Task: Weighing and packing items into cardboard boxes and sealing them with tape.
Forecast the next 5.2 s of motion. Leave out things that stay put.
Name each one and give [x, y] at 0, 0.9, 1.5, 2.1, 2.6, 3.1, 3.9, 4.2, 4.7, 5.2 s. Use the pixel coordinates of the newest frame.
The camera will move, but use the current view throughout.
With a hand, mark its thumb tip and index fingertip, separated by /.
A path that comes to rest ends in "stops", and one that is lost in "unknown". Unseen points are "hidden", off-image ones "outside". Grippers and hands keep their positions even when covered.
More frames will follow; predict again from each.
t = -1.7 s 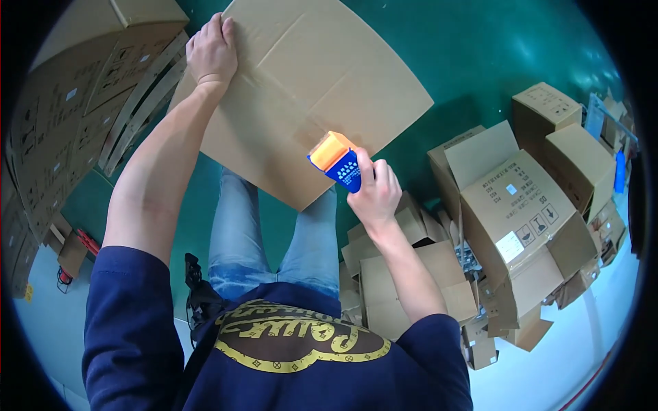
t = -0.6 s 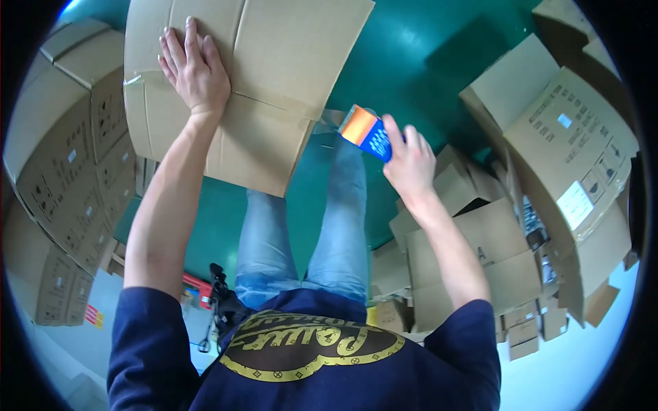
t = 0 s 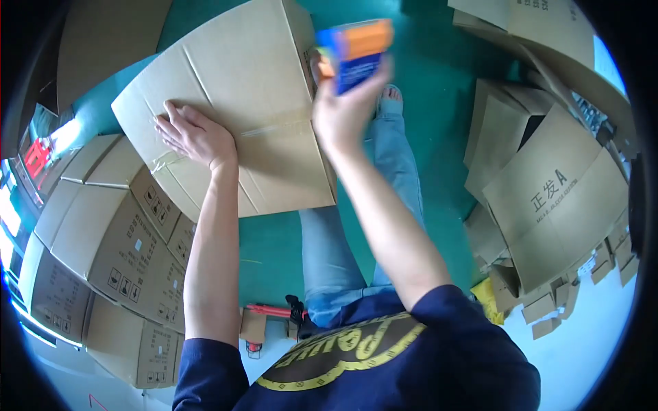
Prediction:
large brown cardboard box: [234, 113] [229, 123] [240, 114] [247, 97] stops
orange and blue tape dispenser: [355, 53] [203, 163] [339, 85] [261, 179] [247, 208] [239, 121] [279, 85] [224, 34] outside outside
left hand: [185, 111]/[165, 105] [158, 139]/[160, 132] [157, 146]/[189, 131] [127, 228]/[184, 192] [125, 269]/[183, 227] [173, 116]/[208, 113] [218, 72]/[253, 88] [196, 41]/[217, 51] [160, 15]/[156, 35] [180, 17]/[168, 42]
right hand: [338, 76]/[389, 54] [224, 149]/[185, 148] [327, 107]/[345, 63] [292, 169]/[253, 147] [244, 199]/[236, 168] [278, 125]/[224, 69] [312, 92]/[264, 25] [264, 41]/outside [286, 19]/outside [288, 21]/outside

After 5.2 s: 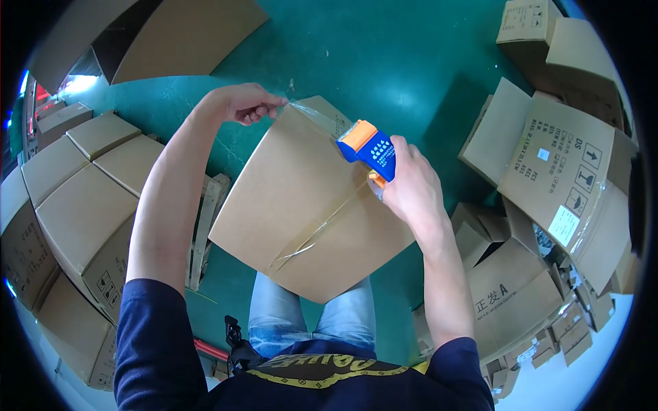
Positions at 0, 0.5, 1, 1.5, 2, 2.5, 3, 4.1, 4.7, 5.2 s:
large brown cardboard box: [311, 200] [321, 204] [336, 203] [342, 203] [341, 199] [328, 196] [365, 208] [329, 201] [323, 202] [323, 198]
orange and blue tape dispenser: [368, 150] [374, 155] [442, 233] [428, 243] [419, 238] [409, 241] [464, 199] [449, 190] [453, 193] [446, 171]
left hand: [287, 99]/[269, 117] [330, 99]/[319, 102] [316, 103]/[306, 108] [304, 94]/[304, 89] [298, 85]/[299, 81] [289, 81]/[289, 83] [272, 61]/[271, 67] [298, 87]/[305, 102] [353, 111]/[332, 103] [234, 94]/[255, 86]
right hand: [378, 180]/[396, 143] [383, 182]/[399, 137] [442, 251]/[450, 211] [427, 261]/[437, 227] [426, 250]/[430, 224] [413, 244]/[414, 224] [450, 198]/[480, 206] [439, 201]/[464, 186] [443, 205]/[479, 200] [435, 173]/[456, 173]

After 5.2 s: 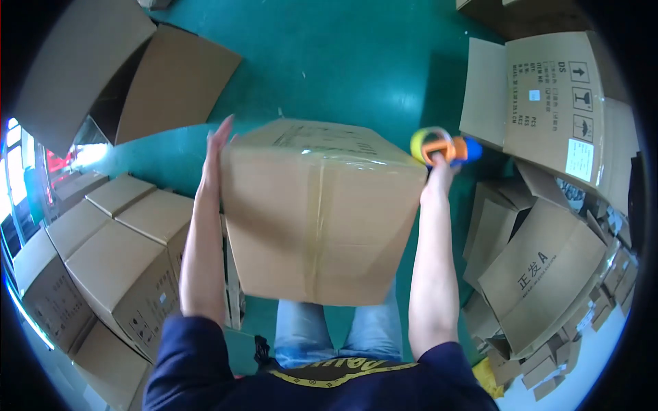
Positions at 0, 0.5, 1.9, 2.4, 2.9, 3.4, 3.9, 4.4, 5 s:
large brown cardboard box: [321, 206] [315, 219] [300, 160] [300, 160] [300, 160] [300, 160] [300, 160] [300, 160] [319, 154]
orange and blue tape dispenser: [444, 148] [432, 191] [343, 224] [347, 216] [361, 156] [365, 132] [377, 143] [370, 134] [368, 131]
left hand: [214, 129]/[235, 118] [229, 260]/[243, 252] [327, 174]/[326, 206] [332, 178]/[330, 201] [345, 134]/[350, 146] [340, 106]/[344, 120] [306, 35]/[293, 44] [310, 54]/[297, 61] [340, 48]/[334, 57]
right hand: [433, 153]/[456, 148] [420, 204]/[471, 168] [346, 246]/[372, 208] [357, 237]/[367, 197] [367, 189]/[383, 132] [372, 164]/[380, 108] [378, 174]/[400, 124] [371, 169]/[394, 124] [374, 163]/[391, 118]

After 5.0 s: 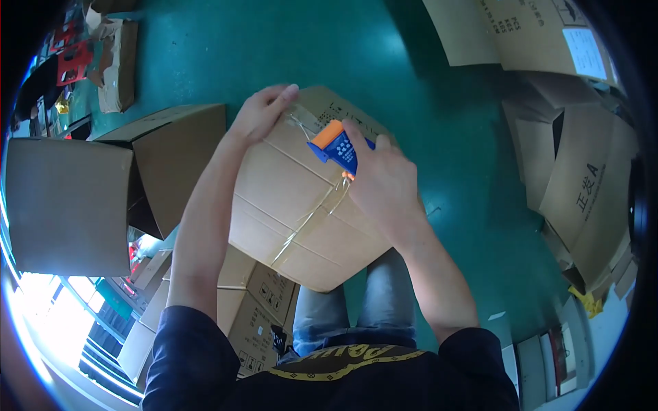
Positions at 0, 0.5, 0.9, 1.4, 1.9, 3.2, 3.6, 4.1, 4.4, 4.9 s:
large brown cardboard box: [308, 190] [319, 191] [337, 189] [340, 184] [349, 188] [318, 187] [320, 190] [312, 189] stops
orange and blue tape dispenser: [337, 148] [415, 215] [447, 215] [435, 214] [431, 217] [335, 251] [332, 249] [328, 253] stops
left hand: [274, 83]/[281, 86] [279, 107]/[275, 94] [277, 108]/[274, 102] [273, 106]/[270, 101] [408, 196]/[405, 176] [272, 104]/[270, 107] [346, 131]/[343, 124] [262, 118]/[250, 120] [229, 90]/[255, 93] [413, 175]/[412, 144]
right hand: [359, 173]/[350, 124] [423, 234]/[419, 189] [455, 232]/[453, 196] [446, 229]/[443, 197] [435, 218]/[428, 201] [336, 269]/[340, 230] [341, 254]/[337, 230] [338, 259]/[331, 234] [340, 257]/[334, 229] [340, 255]/[333, 229]

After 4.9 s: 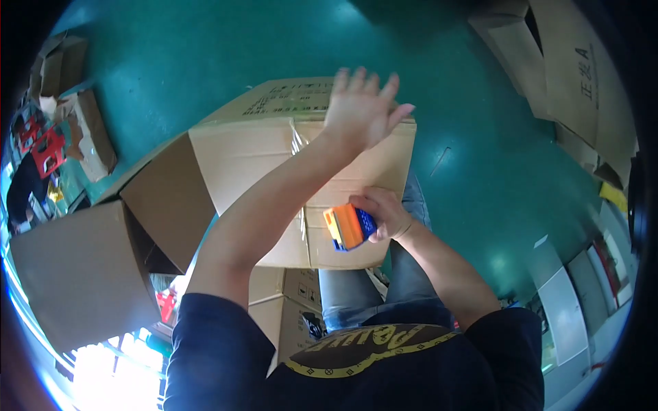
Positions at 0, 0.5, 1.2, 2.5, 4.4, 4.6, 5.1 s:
large brown cardboard box: [303, 170] [329, 170] [308, 168] hidden hidden [61, 368] [74, 319]
orange and blue tape dispenser: [350, 226] [358, 218] [396, 87] hidden hidden hidden hidden
left hand: [402, 108]/[388, 77] [202, 101]/[209, 95] [228, 131]/[194, 123] unknown
right hand: [359, 225]/[340, 197] [359, 222]/[353, 189] [391, 114]/[390, 83] unknown

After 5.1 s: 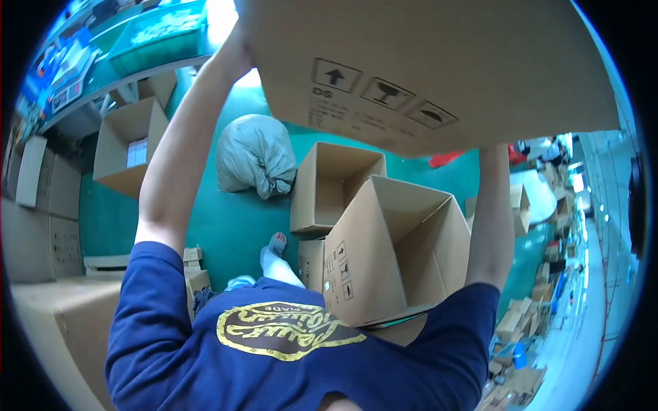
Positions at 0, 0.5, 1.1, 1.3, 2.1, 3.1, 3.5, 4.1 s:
large brown cardboard box: [422, 72] [397, 129] [395, 164] [397, 175] [353, 109] stops
orange and blue tape dispenser: hidden hidden hidden hidden [500, 46] [92, 128] [67, 92] outside
left hand: [257, 6]/[275, 15] [311, 97]/[321, 105] [334, 144]/[326, 146] [326, 158]/[321, 153] [254, 28]/[269, 14] [48, 183]/[51, 185] [68, 249]/[71, 256] [35, 134]/[37, 134]
right hand: [535, 228]/[522, 212] [508, 207]/[495, 202] [485, 188]/[476, 192] [480, 185]/[472, 189] [503, 46]/[502, 45] [91, 128]/[93, 132] [67, 94]/[71, 94] outside

